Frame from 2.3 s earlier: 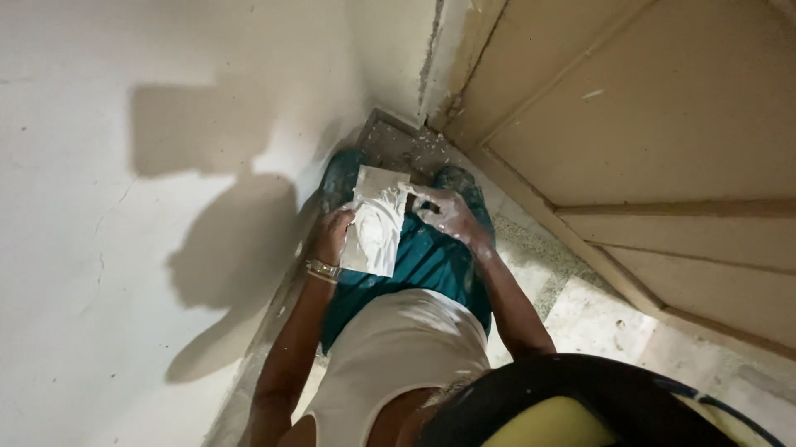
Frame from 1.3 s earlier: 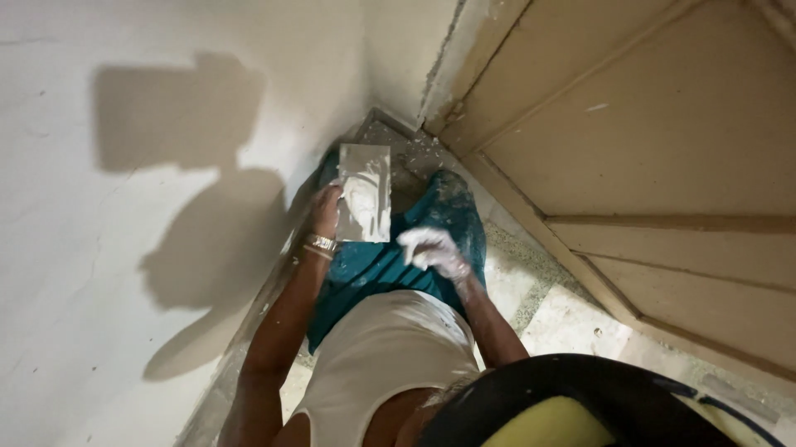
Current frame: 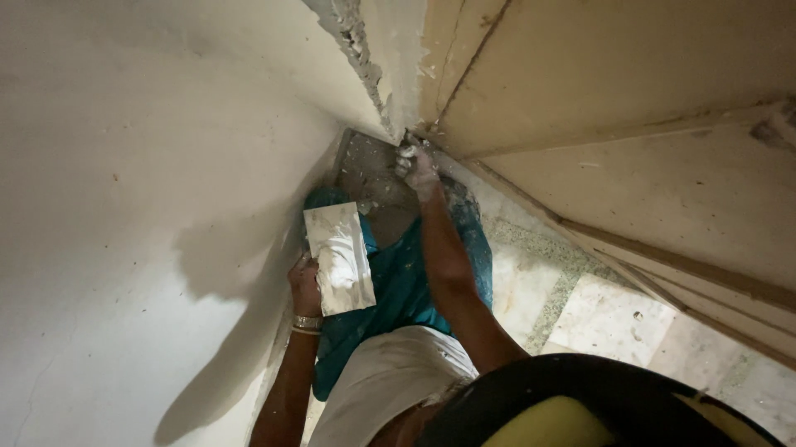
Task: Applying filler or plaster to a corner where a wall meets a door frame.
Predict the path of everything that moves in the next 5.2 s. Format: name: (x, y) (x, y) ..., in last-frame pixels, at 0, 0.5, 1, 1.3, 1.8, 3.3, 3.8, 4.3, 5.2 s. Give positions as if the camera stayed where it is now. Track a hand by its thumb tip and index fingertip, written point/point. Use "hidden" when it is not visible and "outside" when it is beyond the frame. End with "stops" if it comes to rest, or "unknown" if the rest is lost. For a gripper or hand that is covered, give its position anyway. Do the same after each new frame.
rectangular metal putty blade with white filler: (340, 258) (333, 256) (346, 244) (356, 254) (351, 250) (328, 277) stops
left hand: (332, 266)/(326, 265) (308, 260)/(317, 250) (321, 250)/(324, 247) (329, 253)/(332, 243) (326, 246)/(334, 240) (305, 279)/(315, 271) (304, 279)/(315, 273) (306, 275)/(314, 283) (310, 282)/(307, 279)
right hand: (407, 149)/(407, 138) (392, 163)/(387, 155) (394, 250)/(381, 229) (385, 250)/(350, 247) (373, 280)/(340, 275) (396, 160)/(391, 152) (388, 154)/(387, 148) (388, 168)/(385, 154) (394, 165)/(390, 162)

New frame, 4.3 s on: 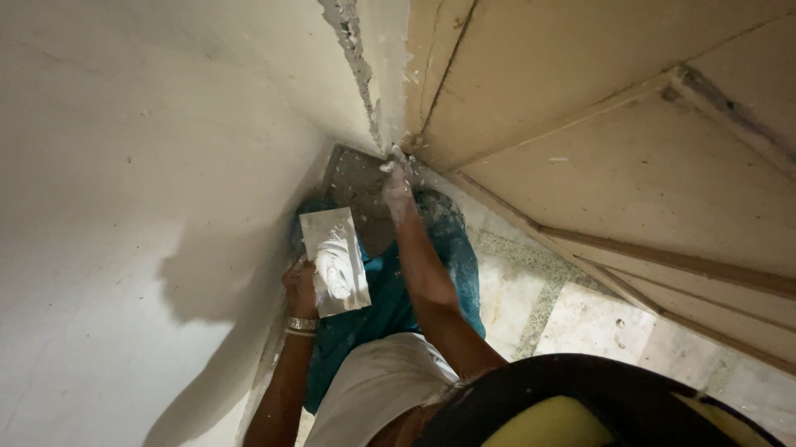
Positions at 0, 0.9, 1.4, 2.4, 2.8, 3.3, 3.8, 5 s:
rectangular metal putty blade with white filler: (335, 262) (334, 264) (333, 265) (331, 265) (350, 250) (356, 251) (353, 247) (343, 241)
left hand: (313, 263)/(320, 272) (318, 269)/(314, 266) (310, 266)/(320, 268) (307, 267)/(315, 272) (319, 252)/(331, 255) (328, 258)/(332, 249) (320, 256)/(324, 246) (312, 243)/(321, 237)
right hand: (395, 165)/(392, 151) (399, 165)/(395, 163) (393, 176)/(395, 165) (396, 166)/(392, 160) (405, 239)/(385, 210) (391, 261)/(383, 229) (384, 232)/(376, 213) (375, 253)/(361, 234)

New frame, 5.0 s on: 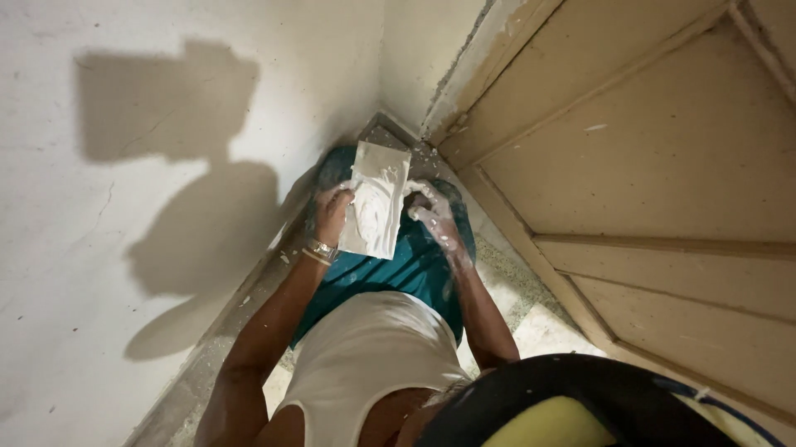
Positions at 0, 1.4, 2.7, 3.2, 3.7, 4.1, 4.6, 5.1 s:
rectangular metal putty blade with white filler: (376, 200) (357, 224) (359, 235) (357, 234) (352, 234) (394, 237) (384, 236) (393, 236)
left hand: (348, 191)/(355, 191) (337, 220)/(341, 216) (338, 227)/(346, 227) (337, 226)/(344, 231) (330, 227)/(332, 236) (369, 230)/(374, 221) (359, 228)/(365, 234) (367, 225)/(373, 221)
right hand: (410, 210)/(403, 190) (436, 166)/(431, 161) (434, 174)/(434, 160) (424, 159)/(431, 147) (423, 187)/(424, 178) (440, 237)/(423, 219) (451, 243)/(437, 222) (439, 226)/(432, 206)

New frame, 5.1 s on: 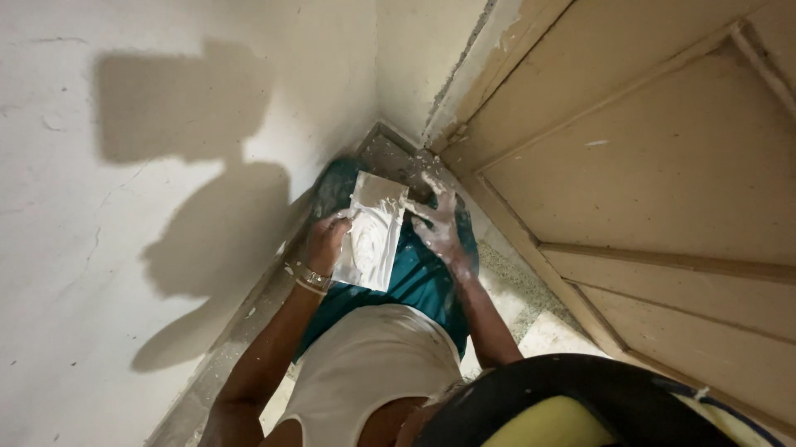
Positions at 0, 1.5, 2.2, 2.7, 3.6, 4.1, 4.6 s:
rectangular metal putty blade with white filler: (372, 231) (352, 251) (353, 246) (351, 246) (371, 222) (378, 228) (375, 218)
left hand: (345, 220)/(352, 216) (331, 244)/(332, 246) (334, 239)/(335, 245) (333, 238)/(336, 247) (351, 219)/(349, 233) (358, 219)/(363, 213) (351, 209)/(357, 212)
right hand: (415, 220)/(405, 200) (420, 182)/(423, 174) (421, 188)/(425, 181) (423, 173)/(421, 173) (434, 209)/(431, 190) (416, 229)/(398, 206) (405, 259)/(388, 246)

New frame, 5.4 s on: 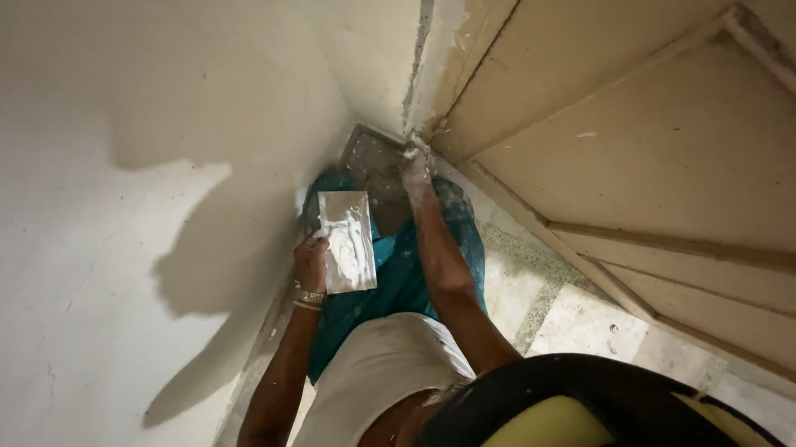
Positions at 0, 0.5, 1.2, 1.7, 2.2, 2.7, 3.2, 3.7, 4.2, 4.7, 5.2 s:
right hand: (418, 140)/(414, 138) (415, 151)/(415, 137) (404, 134)/(398, 130) (407, 159)/(410, 140) (398, 145)/(402, 137) (392, 150)/(399, 135) (397, 156)/(405, 137) (405, 185)/(408, 160) (397, 250)/(389, 226) (391, 256)/(387, 225) (395, 227)/(384, 210)

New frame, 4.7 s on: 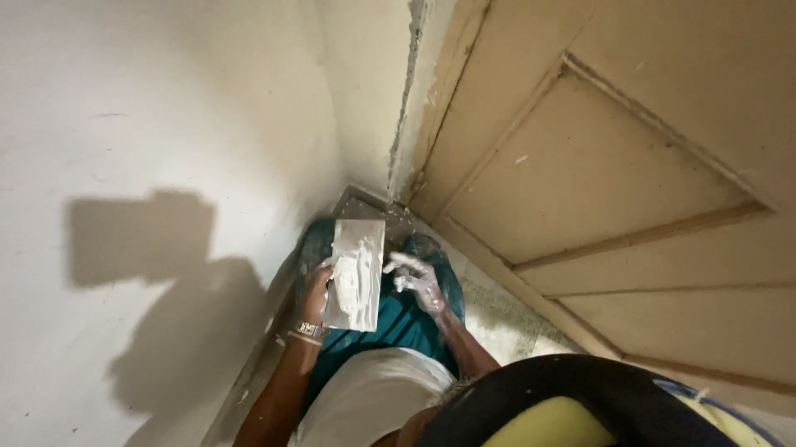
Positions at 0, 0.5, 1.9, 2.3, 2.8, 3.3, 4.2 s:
rectangular metal putty blade with white filler: (354, 274) (357, 268) (355, 277) (356, 275) (346, 281) (353, 266) (336, 266)
left hand: (330, 271)/(339, 265) (332, 272)/(337, 264) (331, 275)/(340, 272) (333, 276)/(338, 273) (319, 276)/(325, 270) (326, 257)/(333, 255) (315, 268)/(315, 258)
right hand: (390, 280)/(387, 253) (394, 256)/(385, 239) (381, 268)/(377, 240) (381, 269)/(378, 246) (381, 189)/(391, 155) (449, 61)/outside outside

